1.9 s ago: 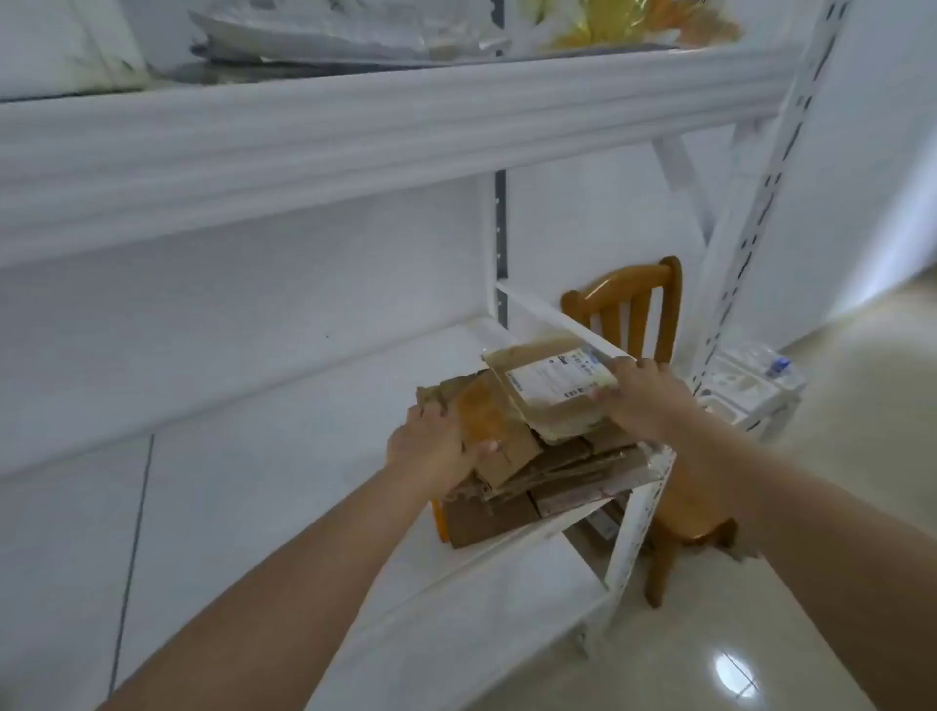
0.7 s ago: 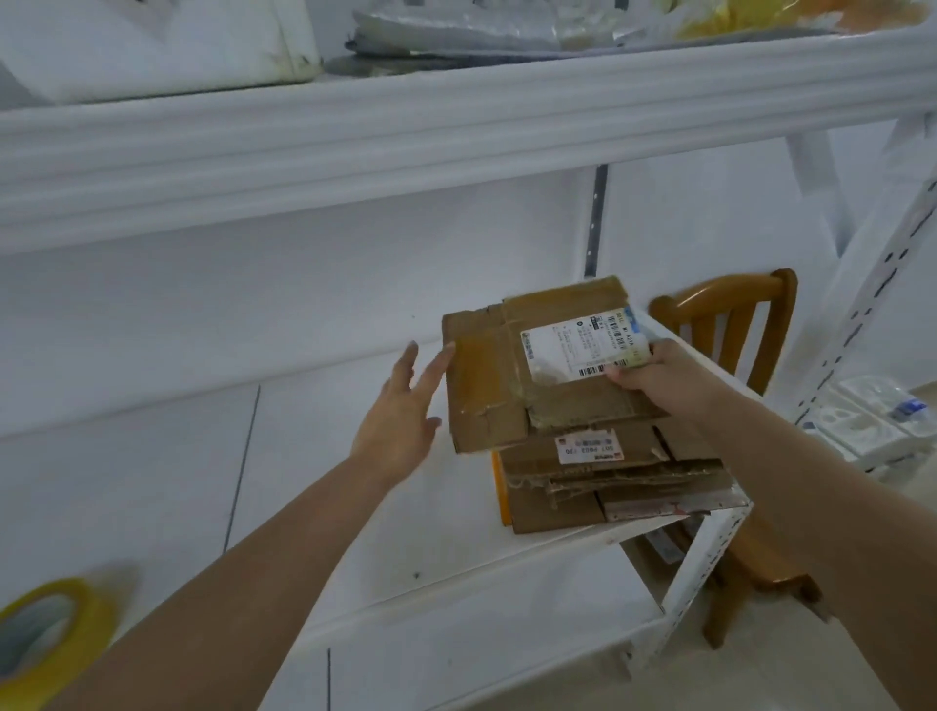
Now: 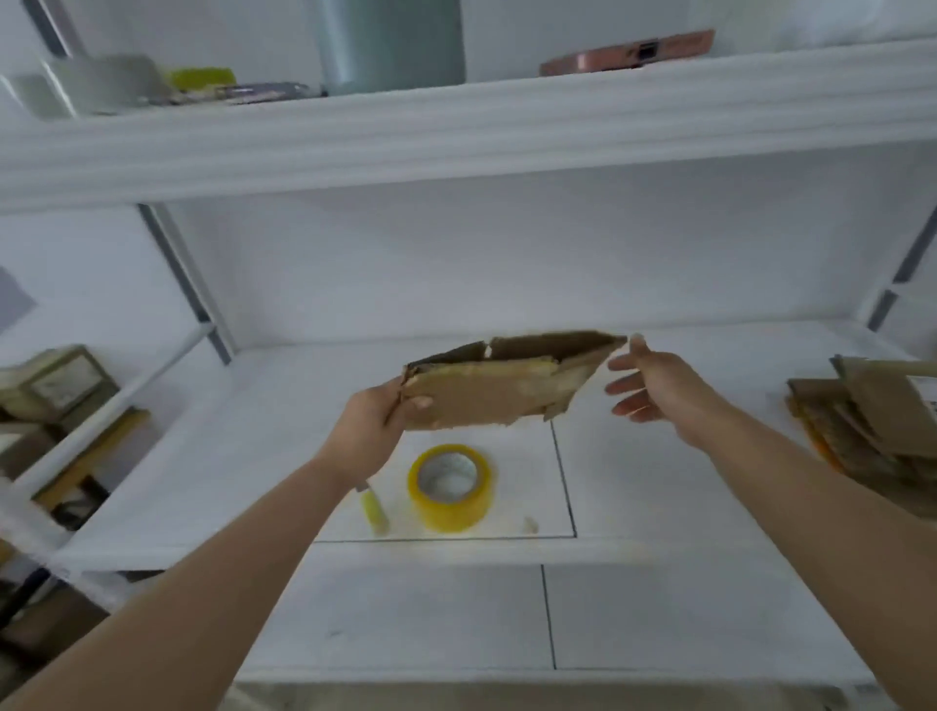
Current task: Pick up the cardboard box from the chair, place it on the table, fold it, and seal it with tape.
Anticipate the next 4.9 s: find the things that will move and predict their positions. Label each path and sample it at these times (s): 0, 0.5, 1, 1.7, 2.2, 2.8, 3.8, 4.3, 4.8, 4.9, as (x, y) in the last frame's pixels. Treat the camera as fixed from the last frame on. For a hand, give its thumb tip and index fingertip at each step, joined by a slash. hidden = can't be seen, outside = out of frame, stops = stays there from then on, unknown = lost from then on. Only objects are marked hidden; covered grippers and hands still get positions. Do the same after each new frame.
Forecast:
small brown cardboard box: (505, 380) (345, 374) (286, 417) (256, 444) (240, 454) (247, 461) stops
roll of yellowish packing tape: (449, 487) (449, 487) (449, 487) (449, 487) (449, 487) (449, 487) (259, 361) (233, 364) (218, 359) (231, 368)
left hand: (418, 398)/(423, 407) (270, 379)/(286, 366) (190, 410)/(218, 392) (195, 395)/(230, 390) (143, 405)/(210, 389) (231, 472)/(263, 396) (219, 377)/(266, 357) (192, 342)/(199, 384) (194, 320)/(173, 365) (179, 313)/(160, 359)
right hand: (630, 336)/(605, 373) (425, 315)/(392, 341) (342, 362)/(310, 387) (295, 389)/(288, 403) (292, 429)/(280, 409) (283, 405)/(293, 400) (247, 361)/(251, 355) (212, 358)/(238, 363) (163, 318)/(223, 340) (160, 327)/(232, 357)

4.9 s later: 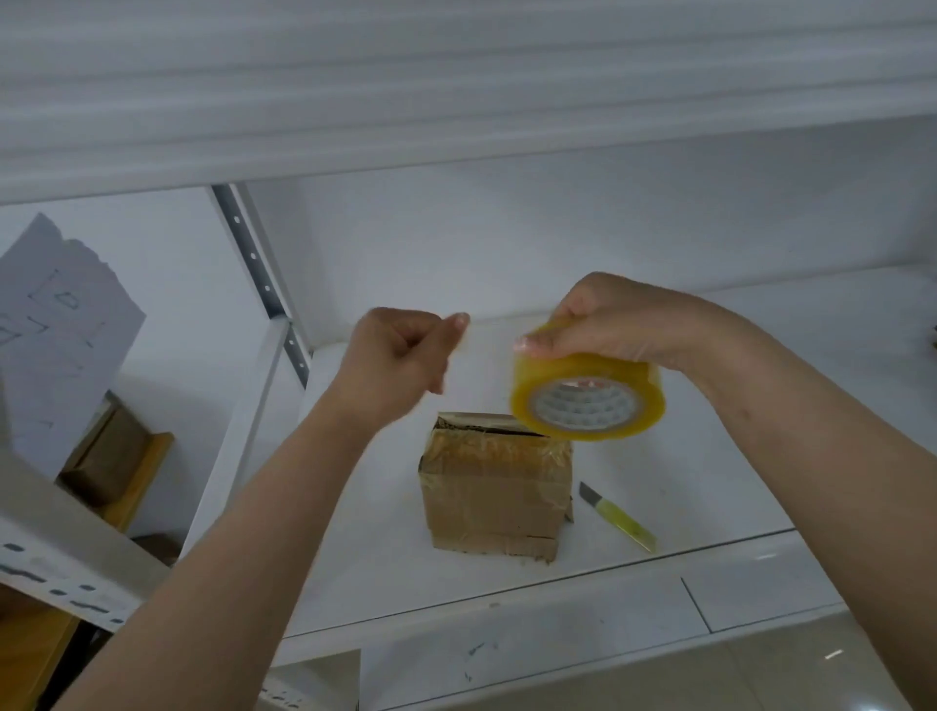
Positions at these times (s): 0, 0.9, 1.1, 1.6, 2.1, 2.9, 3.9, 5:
small brown cardboard box: (495, 487) (495, 487) (495, 487) (495, 487) (493, 487) (505, 522) (506, 529) (510, 528)
roll of yellowish packing tape: (587, 384) (573, 419) (562, 423) (558, 424) (559, 423) (648, 512) (631, 572) (637, 583)
yellow utility knife: (618, 517) (618, 517) (618, 517) (618, 517) (618, 517) hidden (642, 488) (505, 431)
left hand: (462, 314)/(444, 382) (390, 408)/(376, 462) (386, 425)/(373, 480) (422, 468)/(404, 520) (483, 449)/(455, 374) (519, 557)/(503, 455) (578, 495)/(545, 480) (520, 421)/(540, 458)
right hand: (510, 338)/(544, 368) (501, 372)/(517, 383) (481, 378)/(505, 395) (478, 381)/(499, 392) (476, 375)/(509, 389) (554, 457)/(611, 457) (629, 478)/(641, 499) (580, 558)/(589, 508)

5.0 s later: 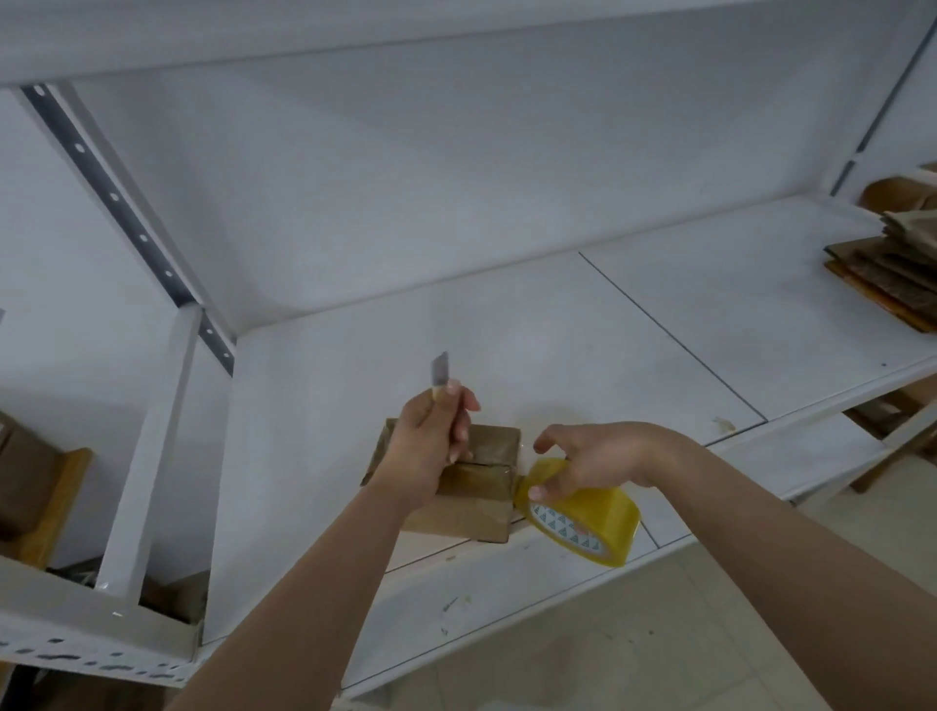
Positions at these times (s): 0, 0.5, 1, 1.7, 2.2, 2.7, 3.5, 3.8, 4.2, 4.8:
small brown cardboard box: (451, 481) (447, 477) (444, 477) (418, 473) (430, 444) stops
roll of yellowish packing tape: (577, 512) (640, 519) (637, 508) (653, 536) (647, 491) (607, 477) (611, 444) (606, 428) (583, 432) (541, 480)
yellow utility knife: (439, 388) (477, 407) (528, 456) (512, 430) (501, 451) (455, 402) (388, 436) (362, 463) (368, 474) (365, 491)
left hand: (452, 377)/(476, 410) (487, 401)/(488, 429) (534, 440)/(514, 484) (522, 433)/(508, 448) (480, 474)/(479, 467) (498, 391)/(477, 413) (408, 410)/(385, 454) (379, 443)/(362, 487) (386, 454)/(373, 497) (373, 490)/(390, 510)
right hand: (524, 499)/(532, 452) (556, 472)/(571, 472) (570, 454)/(563, 461) (591, 470)/(601, 480) (579, 422)/(583, 433) (534, 408)/(524, 411) (552, 392)/(553, 399) (520, 403)/(547, 399) (500, 426)/(533, 411) (456, 456)/(490, 449)

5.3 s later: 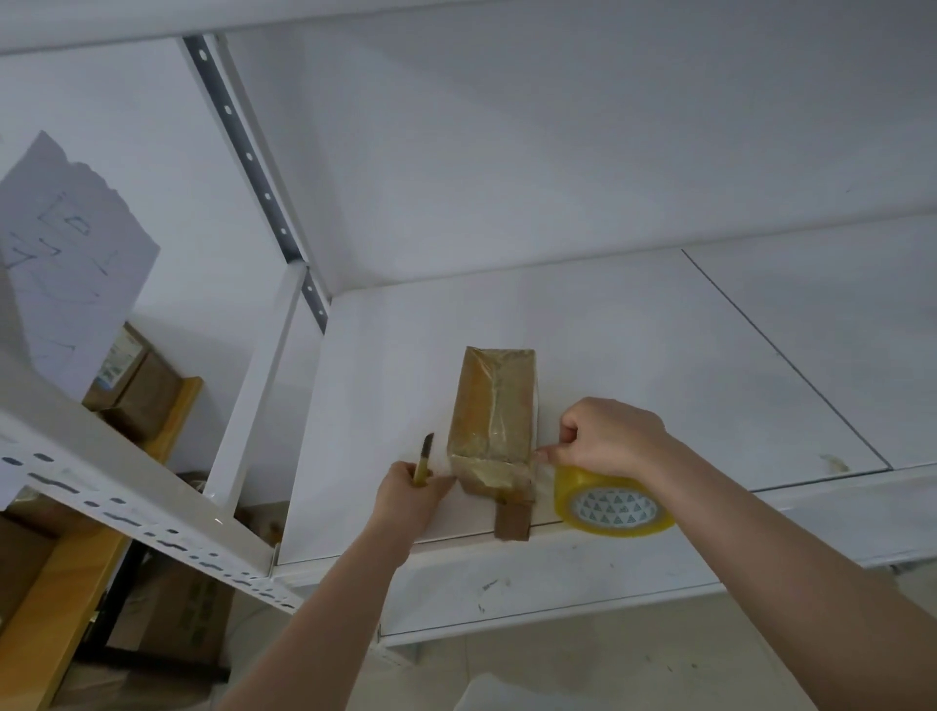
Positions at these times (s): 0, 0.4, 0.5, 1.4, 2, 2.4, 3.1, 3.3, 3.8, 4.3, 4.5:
small brown cardboard box: (493, 425) (500, 425) (499, 425) (499, 423) (500, 421) (515, 428) (582, 410) (589, 419) (598, 417) stops
roll of yellowish packing tape: (615, 495) (618, 498) (621, 501) (670, 526) (700, 527) (708, 510) (726, 500) (716, 492) (709, 484) (733, 497) (720, 499)
yellow utility knife: (423, 465) (536, 380) (544, 407) (559, 452) (554, 410) (539, 385) (549, 422) (547, 427) (610, 362) (501, 389) (498, 392)
left hand: (448, 467)/(432, 478) (541, 372)/(527, 431) (553, 391)/(535, 443) (569, 439)/(527, 467) (536, 451)/(524, 440) (535, 405)/(526, 382) (561, 430)/(574, 393) (572, 430)/(588, 412) (660, 384)/(631, 404) (533, 386)/(519, 421) (527, 389)/(512, 421)
right hand: (527, 447)/(564, 451) (536, 445)/(570, 456) (541, 443)/(579, 464) (600, 453)/(604, 472) (636, 451)/(627, 462) (649, 435)/(638, 446) (664, 419)/(655, 430) (655, 408)/(643, 422) (650, 391)/(647, 403) (660, 419)/(686, 431) (647, 423)/(671, 432)

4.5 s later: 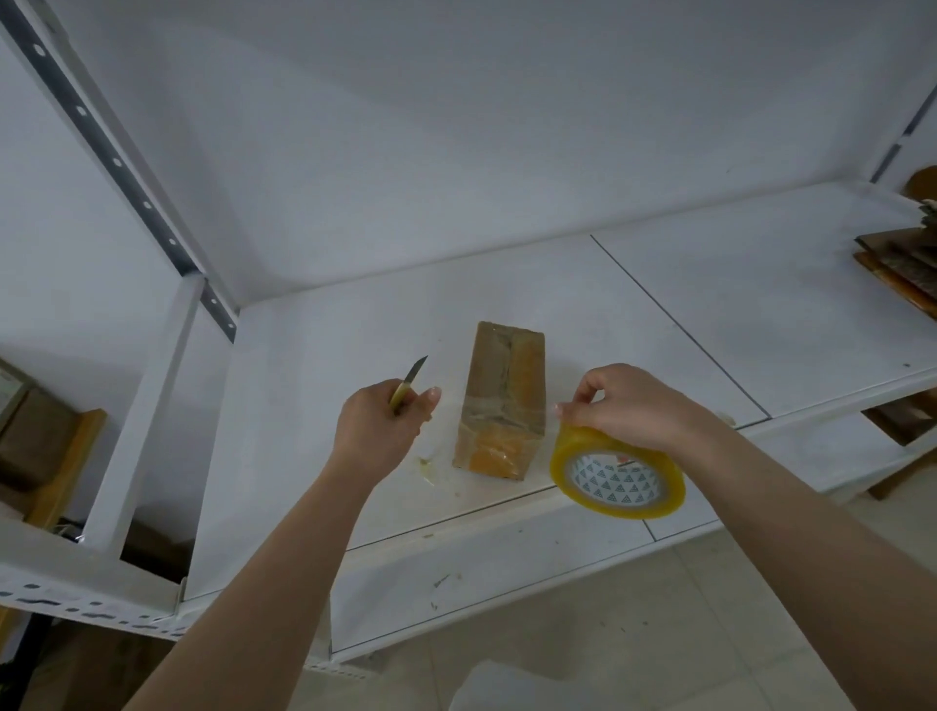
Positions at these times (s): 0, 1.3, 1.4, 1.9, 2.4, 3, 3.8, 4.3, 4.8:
roll of yellowish packing tape: (616, 466) (581, 480) (584, 477) (631, 487) (649, 503) (654, 468) (618, 388) (663, 412) (647, 413)
yellow utility knife: (404, 388) (523, 381) (521, 382) (535, 423) (523, 387) (514, 351) (509, 359) (419, 425) (356, 471)
left hand: (433, 383)/(422, 416) (525, 376)/(507, 419) (523, 378)/(504, 420) (540, 412)/(504, 443) (541, 394)/(499, 418) (575, 362)/(538, 377) (553, 379)/(553, 392) (391, 428)/(374, 412) (463, 439)/(471, 415)
right hand: (546, 403)/(572, 409) (542, 431)/(536, 428) (551, 432)/(548, 425) (569, 430)/(562, 438) (590, 438)/(588, 445) (618, 392)/(601, 397) (607, 350)/(599, 335) (563, 390)/(571, 369) (494, 444)/(505, 417)

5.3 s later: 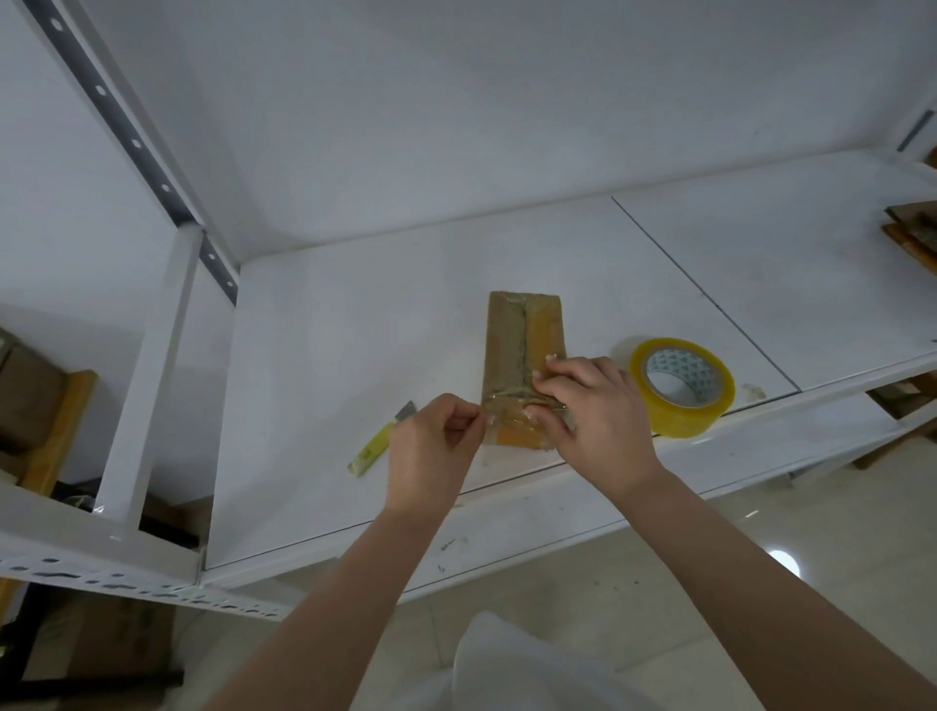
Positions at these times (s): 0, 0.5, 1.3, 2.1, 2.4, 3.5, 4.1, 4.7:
small brown cardboard box: (524, 369) (523, 369) (528, 368) (528, 371) (529, 370) (540, 369) (534, 384) (537, 385)
left hand: (482, 415)/(480, 421) (499, 423)/(478, 407) (526, 413)/(530, 366) (519, 414)/(527, 369) (564, 406)/(525, 366) (520, 359)/(523, 339) (529, 423)/(516, 367) (502, 415)/(497, 427)
right hand: (533, 410)/(541, 386) (534, 408)/(541, 385) (561, 408)/(591, 431) (546, 426)/(590, 429) (600, 369)/(602, 395) (555, 341)/(569, 335) (540, 427)/(551, 414) (543, 422)/(555, 412)

